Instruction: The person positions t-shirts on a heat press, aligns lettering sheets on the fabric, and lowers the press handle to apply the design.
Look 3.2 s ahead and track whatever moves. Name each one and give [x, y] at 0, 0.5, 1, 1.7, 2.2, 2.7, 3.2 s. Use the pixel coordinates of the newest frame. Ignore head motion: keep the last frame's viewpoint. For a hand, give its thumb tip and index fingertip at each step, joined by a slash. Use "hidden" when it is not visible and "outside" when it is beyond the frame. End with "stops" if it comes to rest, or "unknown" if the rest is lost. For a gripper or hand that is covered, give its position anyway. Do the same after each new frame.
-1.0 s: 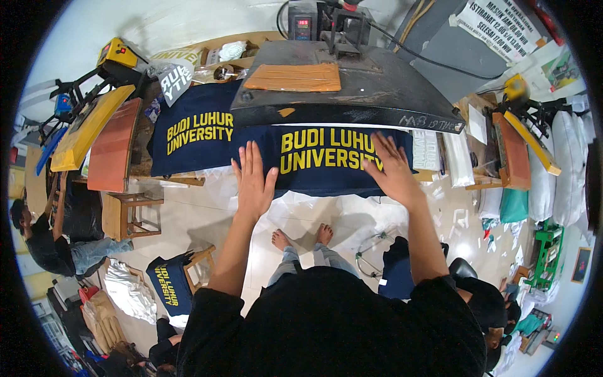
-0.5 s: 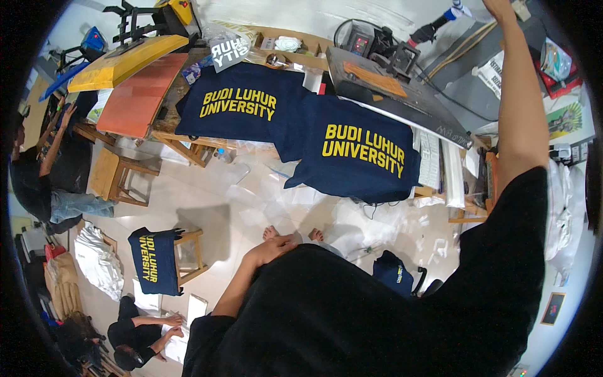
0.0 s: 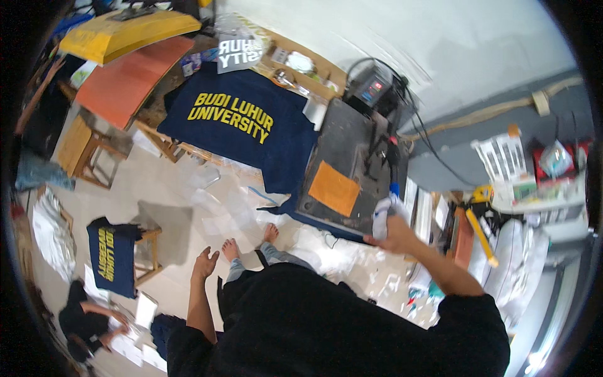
black heat press top plate with lever handle: [356, 170] [355, 168] [354, 171] [349, 173] [351, 163] [377, 158] [394, 152]
left hand: [217, 252]/[208, 249] [232, 227]/[230, 220] [260, 209]/[263, 204] [336, 218]/[325, 193] [344, 211]/[339, 192] [268, 191]/[265, 196] [272, 192]/[272, 199]
right hand: [366, 242]/[376, 231] [349, 231]/[358, 230] [349, 231]/[354, 227] [341, 243]/[349, 238] [359, 236]/[365, 229] [489, 137]/[504, 130] [480, 190]/[479, 183]

